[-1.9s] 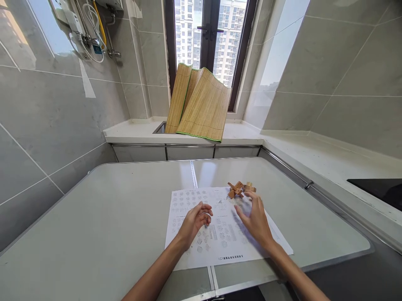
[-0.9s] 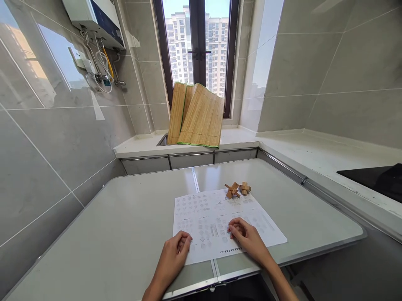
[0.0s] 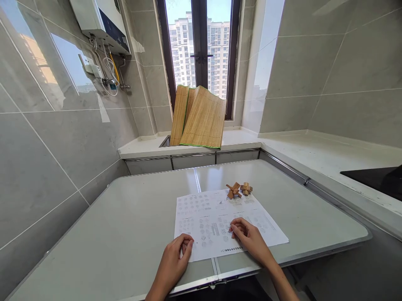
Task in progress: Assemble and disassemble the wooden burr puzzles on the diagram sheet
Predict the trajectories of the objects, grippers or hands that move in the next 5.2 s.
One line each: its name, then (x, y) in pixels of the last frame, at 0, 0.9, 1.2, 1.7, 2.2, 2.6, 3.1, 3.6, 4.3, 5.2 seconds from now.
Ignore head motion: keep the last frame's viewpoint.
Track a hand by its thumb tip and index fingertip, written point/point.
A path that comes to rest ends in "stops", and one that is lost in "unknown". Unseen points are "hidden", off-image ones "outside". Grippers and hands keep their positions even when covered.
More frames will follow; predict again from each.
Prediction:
light wooden burr puzzle: (246, 189) (246, 189) (246, 189) (246, 189) (246, 189) (246, 189) (246, 189) (246, 189) (244, 193) (236, 193)
left hand: (193, 241)/(194, 246) (194, 242)/(195, 247) (190, 239)/(189, 244) (186, 238)/(185, 243) (188, 239)/(187, 245) (188, 239)/(187, 245) (188, 239)/(187, 245) (188, 240)/(188, 246) (188, 242)/(188, 247) (188, 234)/(188, 237)
right hand: (232, 225)/(232, 229) (233, 225)/(232, 227) (228, 230)/(228, 234) (230, 231)/(229, 233) (230, 231)/(230, 234) (230, 231)/(230, 234) (231, 230)/(231, 234) (230, 230)/(231, 234) (247, 198)/(247, 199) (239, 194)/(240, 194)

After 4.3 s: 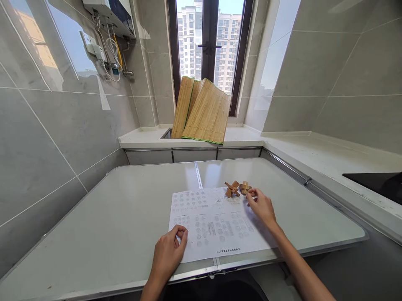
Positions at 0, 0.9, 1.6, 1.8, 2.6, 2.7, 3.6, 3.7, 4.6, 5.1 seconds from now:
light wooden burr puzzle: (246, 188) (239, 187) (207, 205) (206, 209) (211, 211) (211, 211) (212, 211) (211, 210) stops
left hand: (187, 232)/(187, 237) (188, 224)/(187, 228) (210, 213)/(208, 200) (212, 214)/(211, 204) (216, 223)/(207, 196) (216, 223)/(207, 197) (216, 223)/(212, 201) (216, 221)/(211, 201) (213, 215)/(207, 197) (214, 216)/(208, 197)
right hand: (248, 194)/(248, 194) (242, 187)/(242, 188) (212, 210)/(211, 208) (213, 211)/(210, 207) (217, 210)/(212, 211) (217, 213)/(211, 212) (214, 217)/(211, 208) (215, 217)/(211, 208) (215, 213)/(215, 210) (214, 214)/(211, 211)

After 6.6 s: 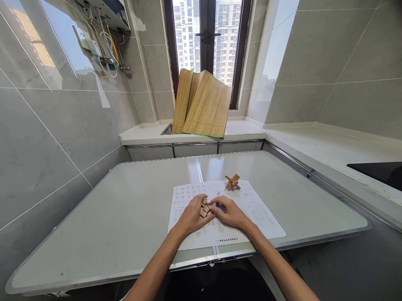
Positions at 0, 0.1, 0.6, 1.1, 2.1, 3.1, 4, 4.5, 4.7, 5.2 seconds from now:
light wooden burr puzzle: (205, 209) (205, 210) (194, 199) (182, 191) (177, 194) stops
dark brown wooden burr puzzle: (232, 182) (232, 182) (232, 182) (232, 182) (232, 183) (229, 186) (207, 201) stops
left hand: (213, 216)/(210, 198) (213, 216)/(211, 200) (198, 200)/(196, 195) (190, 192)/(183, 184) (200, 204)/(194, 211) (200, 204)/(194, 211) (216, 218)/(206, 189) (212, 215)/(211, 194) (216, 221)/(207, 188) (215, 215)/(205, 190)
right hand: (213, 208)/(210, 206) (212, 209)/(209, 206) (214, 209)/(210, 203) (214, 208)/(211, 204) (231, 193)/(230, 186) (234, 191)/(235, 181) (217, 199)/(213, 197) (215, 203)/(214, 201) stops

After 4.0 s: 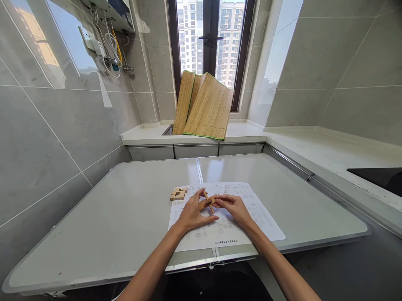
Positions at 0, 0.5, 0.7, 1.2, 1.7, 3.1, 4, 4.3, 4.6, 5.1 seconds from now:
left hand: (217, 220)/(207, 190) (213, 217)/(212, 195) (216, 222)/(208, 189) (216, 216)/(206, 191) (214, 217)/(206, 190) (215, 215)/(210, 202) (213, 215)/(208, 202) (212, 216)/(210, 195) (213, 216)/(213, 197) (211, 210)/(208, 192)
right hand: (218, 201)/(214, 198) (216, 204)/(214, 202) (217, 203)/(217, 201) (216, 203)/(215, 202) (216, 204)/(215, 201) (215, 202)/(215, 202) (215, 204)/(215, 205) (215, 204)/(215, 204) (213, 215)/(211, 193) (217, 203)/(218, 189)

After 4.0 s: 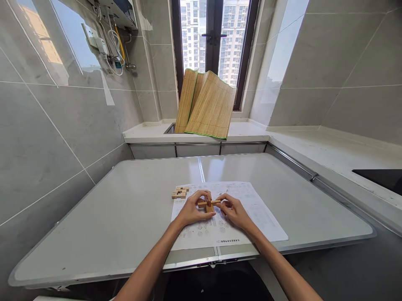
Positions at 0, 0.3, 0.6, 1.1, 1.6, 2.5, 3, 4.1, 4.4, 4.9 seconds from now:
dark brown wooden burr puzzle: (209, 205) (209, 205) (213, 206) (209, 201) (209, 199) (211, 203) (212, 204) (215, 206) stops
left hand: (214, 214)/(210, 201) (214, 215)/(212, 194) (214, 215)/(215, 196) (213, 209)/(210, 191) (212, 207)/(209, 197) (216, 213)/(214, 202) (215, 208)/(212, 197) (206, 207)/(213, 209) stops
right hand: (217, 203)/(217, 204) (217, 203)/(216, 203) (214, 214)/(213, 192) (219, 202)/(220, 188) (215, 208)/(219, 190) (219, 201)/(216, 201) (219, 203)/(217, 203) (219, 208)/(213, 206) (219, 212)/(214, 209) (222, 209)/(216, 208)

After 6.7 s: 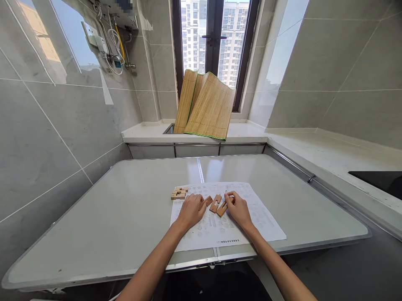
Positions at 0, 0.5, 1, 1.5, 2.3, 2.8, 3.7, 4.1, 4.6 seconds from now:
dark brown wooden burr puzzle: (217, 205) (216, 205) (215, 206) (209, 210) (196, 206) (191, 207) (182, 208) stops
left hand: (206, 202)/(203, 206) (205, 203)/(204, 201) (209, 203)/(208, 200) (217, 219)/(215, 203) (204, 210)/(202, 209) (197, 210)/(203, 207) (207, 215)/(213, 217) stops
right hand: (225, 195)/(225, 199) (224, 198)/(223, 195) (220, 201)/(219, 196) (215, 206)/(212, 203) (219, 203)/(216, 203) (220, 203)/(217, 204) (219, 204)/(216, 205) (219, 205)/(215, 205) (229, 215)/(227, 218)

